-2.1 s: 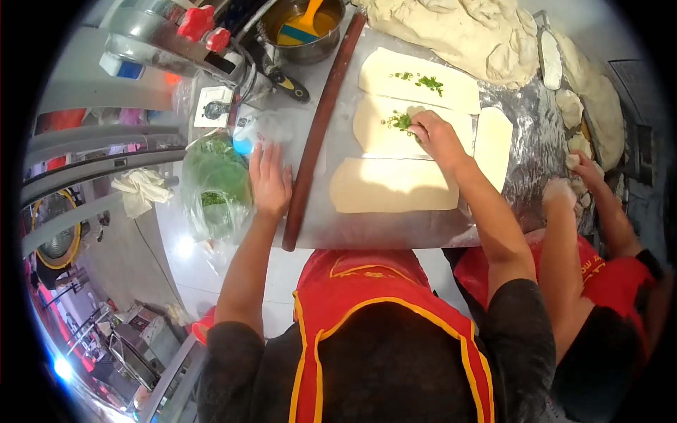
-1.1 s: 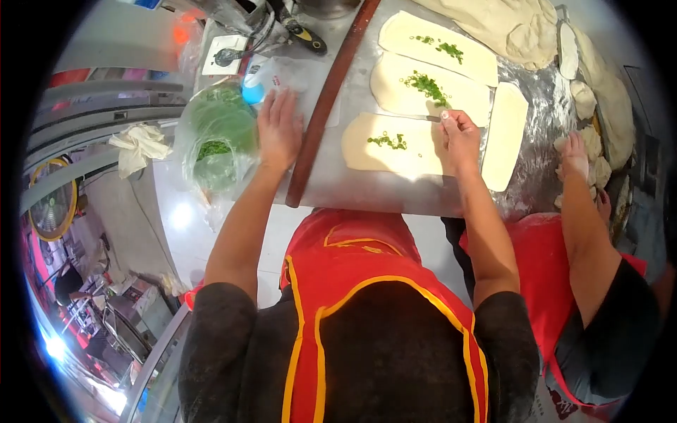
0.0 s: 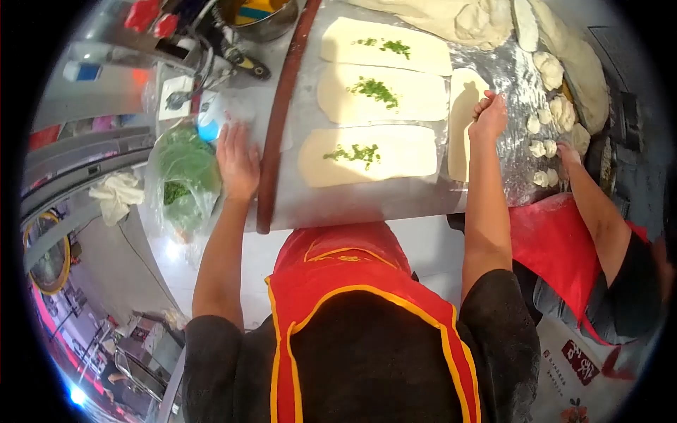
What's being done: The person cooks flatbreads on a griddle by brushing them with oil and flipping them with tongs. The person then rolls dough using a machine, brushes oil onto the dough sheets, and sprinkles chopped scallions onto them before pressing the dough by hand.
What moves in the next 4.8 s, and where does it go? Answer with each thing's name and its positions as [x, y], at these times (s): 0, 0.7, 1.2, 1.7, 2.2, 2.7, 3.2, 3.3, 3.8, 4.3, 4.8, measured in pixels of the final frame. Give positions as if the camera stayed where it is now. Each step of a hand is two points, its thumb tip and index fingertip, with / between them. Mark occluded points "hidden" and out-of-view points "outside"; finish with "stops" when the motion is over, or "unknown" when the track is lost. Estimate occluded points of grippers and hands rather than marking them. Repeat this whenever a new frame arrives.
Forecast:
handful of chopped scallions: [487, 102] [369, 86] [474, 99] stops
right hand: [500, 94]/[486, 93] [376, 90]/[373, 78] [476, 104]/[477, 100] [404, 99]/[401, 91] [317, 127]/[338, 93] [382, 75]/[408, 55] [346, 68]/[361, 42] [366, 68]/[384, 44] [336, 59]/[352, 33] [351, 175]/[364, 142] [348, 196]/[355, 164]

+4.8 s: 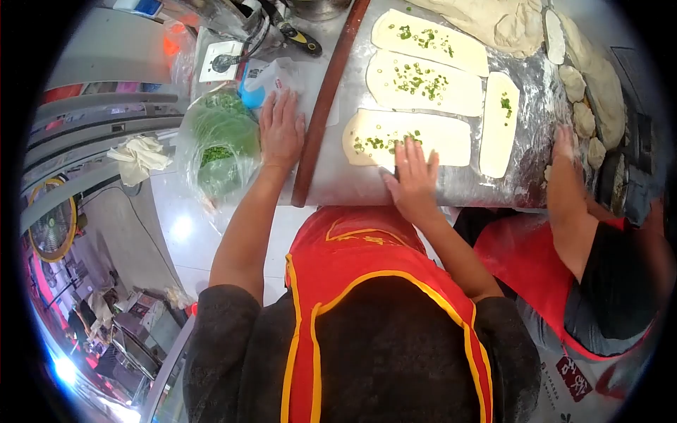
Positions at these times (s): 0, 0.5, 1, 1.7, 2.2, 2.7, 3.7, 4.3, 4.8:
handful of chopped scallions: [506, 105] [506, 105] [506, 105] [508, 107] [509, 108] [520, 117] [530, 111] stops
left hand: [299, 115]/[295, 93] [299, 115]/[293, 93] [298, 112]/[292, 91] [296, 115]/[296, 92] [433, 103]/[442, 91] [489, 89]/[488, 87] [502, 105]/[515, 96] [509, 103]/[521, 95] [510, 104]/[521, 95]
right hand: [389, 176]/[401, 145] [431, 79]/[440, 61] [416, 10]/[411, 7] [499, 101]/[513, 90] [499, 117]/[511, 104] [503, 141]/[515, 127] [515, 134]/[517, 116] [520, 135]/[526, 115] [528, 124]/[530, 111]

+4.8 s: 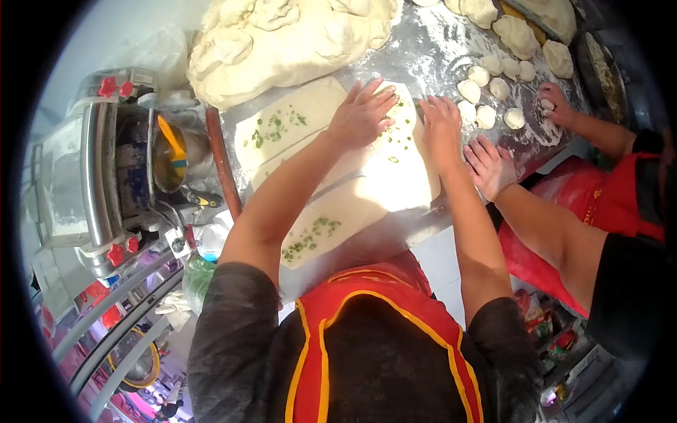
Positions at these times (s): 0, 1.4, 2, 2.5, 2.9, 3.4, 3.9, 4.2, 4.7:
narrow dough sheet: [405, 145] [397, 154] [401, 154] [400, 149] [399, 150] [395, 142] [388, 129] [389, 128] [385, 121]
left hand: [389, 121]/[396, 98] [388, 183]/[393, 166] [402, 200]/[404, 187] [403, 210]/[409, 204] [401, 212]/[406, 206] [392, 175]/[391, 173] [395, 169]/[394, 141] [392, 174]/[395, 145] [388, 149]/[380, 146]
right hand: [429, 119]/[422, 103] [422, 136]/[407, 113] [440, 188]/[446, 183] [435, 138]/[433, 135] [438, 150]/[440, 147] [441, 155]/[439, 155] [399, 159]/[404, 127] [397, 165]/[403, 131] [425, 143]/[417, 134]

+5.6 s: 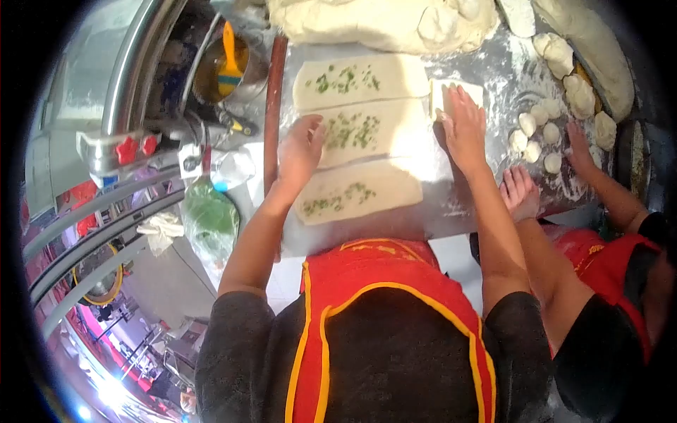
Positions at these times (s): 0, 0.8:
narrow dough sheet: [456, 100] [439, 120]
wide dough sheet: [359, 191] [325, 212]
left hand: [324, 128]/[322, 120] [345, 178]/[350, 177]
right hand: [447, 114]/[453, 92] [365, 224]/[365, 217]

